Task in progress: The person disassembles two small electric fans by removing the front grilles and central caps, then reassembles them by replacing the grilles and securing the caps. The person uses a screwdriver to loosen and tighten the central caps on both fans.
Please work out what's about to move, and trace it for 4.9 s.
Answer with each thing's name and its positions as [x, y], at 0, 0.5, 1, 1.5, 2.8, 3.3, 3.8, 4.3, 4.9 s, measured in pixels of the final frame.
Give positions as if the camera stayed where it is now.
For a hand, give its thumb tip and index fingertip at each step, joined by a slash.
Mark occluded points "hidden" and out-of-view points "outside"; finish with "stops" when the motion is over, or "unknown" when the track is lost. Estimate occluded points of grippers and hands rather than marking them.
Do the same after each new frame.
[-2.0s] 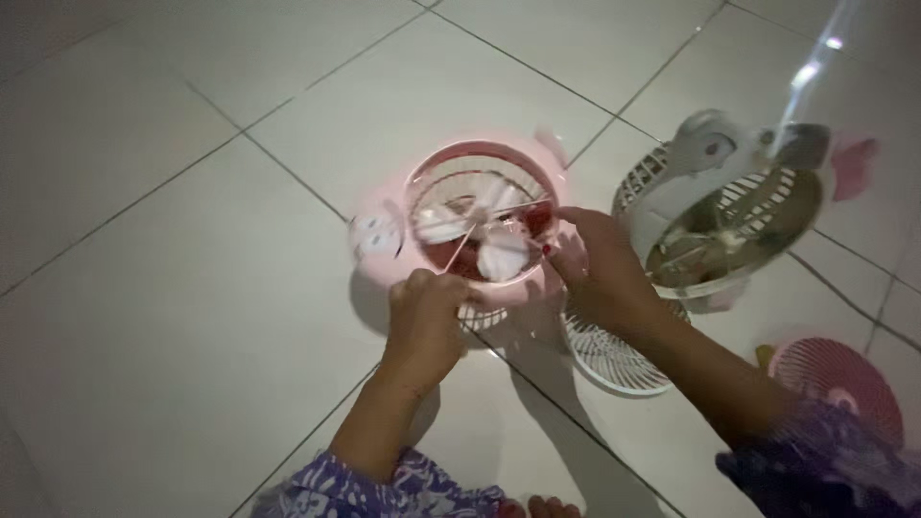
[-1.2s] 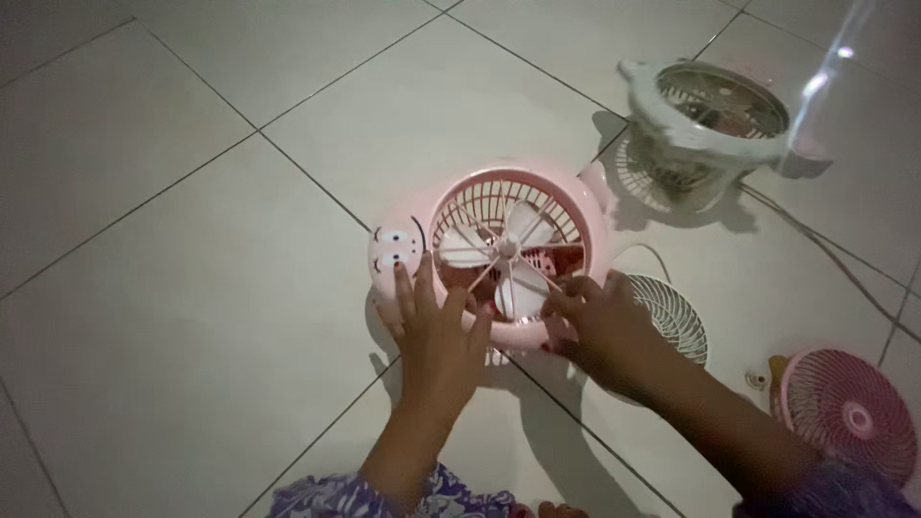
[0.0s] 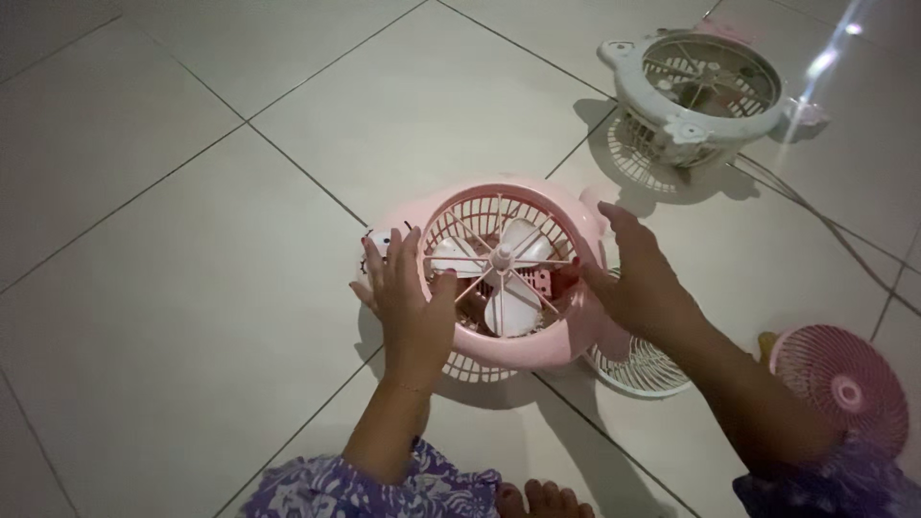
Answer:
white spiral fan grille: [639, 353] [639, 353] [639, 353] [627, 320] [519, 274] [509, 273] [515, 282] [512, 282] [520, 280]
left hand: [449, 275]/[418, 232] [595, 253]/[577, 215] [669, 326]/[632, 285] [613, 340]/[567, 308] [497, 296]/[419, 250] [493, 300]/[418, 251] [502, 312]/[431, 267] [504, 306]/[438, 255] [532, 294]/[470, 245]
right hand: [580, 270]/[603, 206] [677, 248]/[683, 226] [717, 305]/[709, 292] [690, 326]/[695, 306] [587, 273]/[591, 236] [588, 270]/[589, 243] [585, 269]/[591, 241] [563, 291]/[573, 253] [626, 272]/[614, 251]

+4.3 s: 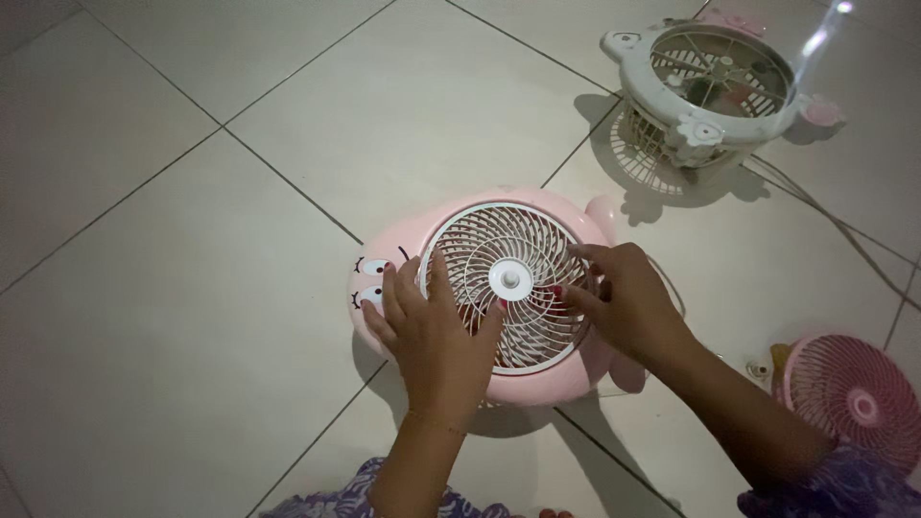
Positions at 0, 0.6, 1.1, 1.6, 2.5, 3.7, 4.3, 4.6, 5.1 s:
white spiral fan grille: [509, 285] [520, 283] [532, 273] stops
white central cap: hidden [657, 357] hidden hidden hidden [505, 280] [540, 282] [543, 274] [547, 275]
left hand: [501, 309]/[432, 256] [529, 296]/[465, 246] [732, 337]/[711, 286] [644, 368]/[646, 322] [732, 349]/[736, 305] [508, 327]/[489, 279] [537, 335]/[506, 254] [549, 324]/[507, 242] [546, 320]/[513, 243]
right hand: [561, 293]/[572, 254] [627, 275]/[614, 253] [773, 310]/[753, 292] [712, 365]/[700, 345] [731, 312]/[705, 303] [507, 301]/[494, 262] [560, 304]/[533, 270] [571, 301]/[535, 265] [552, 299]/[540, 250]

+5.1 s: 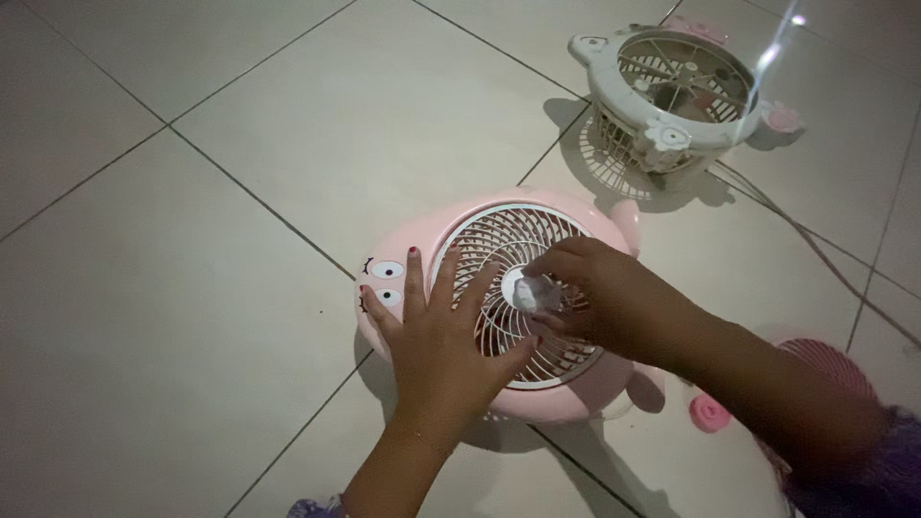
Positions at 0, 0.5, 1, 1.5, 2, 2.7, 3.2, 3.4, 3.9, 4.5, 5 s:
right hand: [539, 320]/[527, 268] [553, 310]/[518, 274] [553, 312]/[526, 263] [536, 310]/[522, 270] [523, 310]/[501, 275] [534, 310]/[503, 271] [555, 314]/[544, 284] [532, 320]/[505, 275] [548, 317]/[527, 288] [552, 320]/[529, 298] [541, 316]/[510, 277]

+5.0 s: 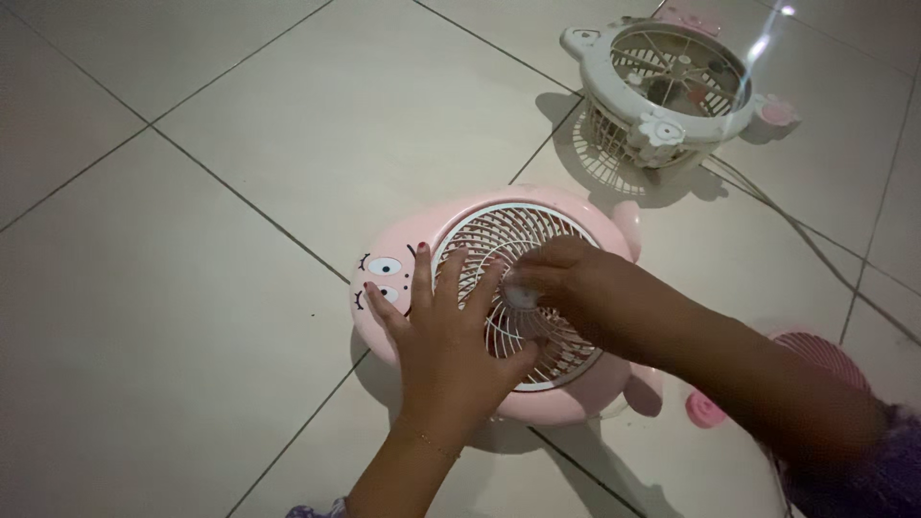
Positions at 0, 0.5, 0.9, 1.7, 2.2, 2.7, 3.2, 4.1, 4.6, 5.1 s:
pink cartoon-face fan: [499, 304] [499, 304] [499, 304] [499, 295] [526, 294] [556, 241] [563, 244] [329, 95] stops
white spiral fan grille: [518, 294] [518, 294] [518, 294] [517, 282] [534, 287] [559, 279] [564, 284] [331, 77] stops
white central cap: [520, 292] [517, 290] [517, 282] [517, 275] [535, 279] [559, 289] [563, 299] [330, 69] stops
left hand: [535, 351]/[498, 264] [530, 352]/[501, 260] [532, 347]/[499, 253] [516, 331]/[458, 244] [476, 312]/[431, 295] [489, 302]/[455, 210] [496, 305]/[438, 212] [748, 303]/[688, 222] [752, 216]/[671, 162] [660, 181]/[560, 160]
right hand: [534, 315]/[503, 276] [541, 318]/[506, 284] [536, 310]/[513, 275] [578, 251]/[579, 203] [602, 318]/[624, 295] [598, 338]/[632, 271] [606, 313]/[644, 251] [736, 269]/[766, 232] [811, 228]/[806, 214] [833, 194]/[850, 181]

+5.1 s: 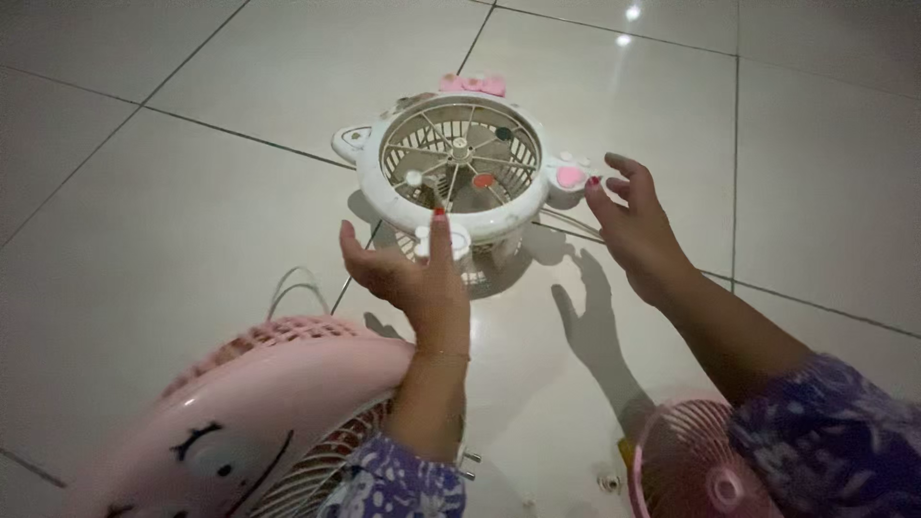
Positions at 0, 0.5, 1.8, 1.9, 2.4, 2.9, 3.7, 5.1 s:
white cat-shaped fan with pink bow: [458, 164] [484, 181] [480, 294] [485, 306] [481, 338] [476, 331] stops
pink spiral fan grille: [712, 475] [712, 475] [712, 475] [712, 475] [712, 475] [712, 475] [661, 334] [478, 323]
left hand: [441, 218]/[341, 226] [435, 239]/[397, 202] [404, 347]/[374, 299] [401, 358]/[373, 318] [405, 393]/[364, 336] [585, 307]/[562, 266] [639, 318]/[578, 296] [462, 344]/[387, 298]
right hand: [591, 183]/[609, 162] [588, 207]/[604, 184] [546, 324]/[594, 264] [550, 335]/[587, 275] [560, 339]/[601, 288] [654, 286]/[649, 286] [725, 318]/[735, 320] [544, 302]/[551, 274]

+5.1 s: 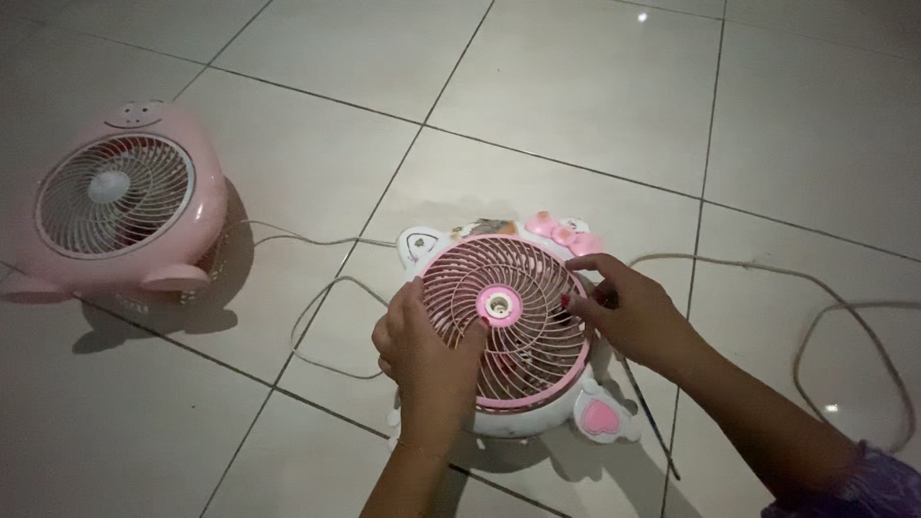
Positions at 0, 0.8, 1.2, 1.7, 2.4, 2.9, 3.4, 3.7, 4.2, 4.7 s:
yellow-handled screwdriver: [648, 414] [648, 414] [648, 414] [648, 414] [625, 311] [677, 301] [657, 261] [529, 267] [517, 269] [517, 275]
small white grille fastener: hidden hidden hidden hidden [606, 329] [635, 321] [589, 297] [491, 306] [493, 312] [493, 315]
left hand: [483, 332]/[414, 283] [492, 336]/[447, 290] [581, 329]/[557, 262] [653, 334]/[623, 297] [620, 336]/[597, 311] [649, 337]/[627, 308] [601, 313]/[574, 276] [505, 330]/[485, 288] [500, 326]/[485, 304] [499, 327]/[486, 311]
right hand: [565, 299]/[572, 272] [563, 311]/[566, 272] [620, 282]/[614, 272] [637, 324]/[636, 312] [610, 322]/[622, 317] [637, 321]/[632, 323] [599, 298]/[605, 301] [505, 306]/[505, 309] [512, 311]/[512, 310] [513, 312]/[515, 310]

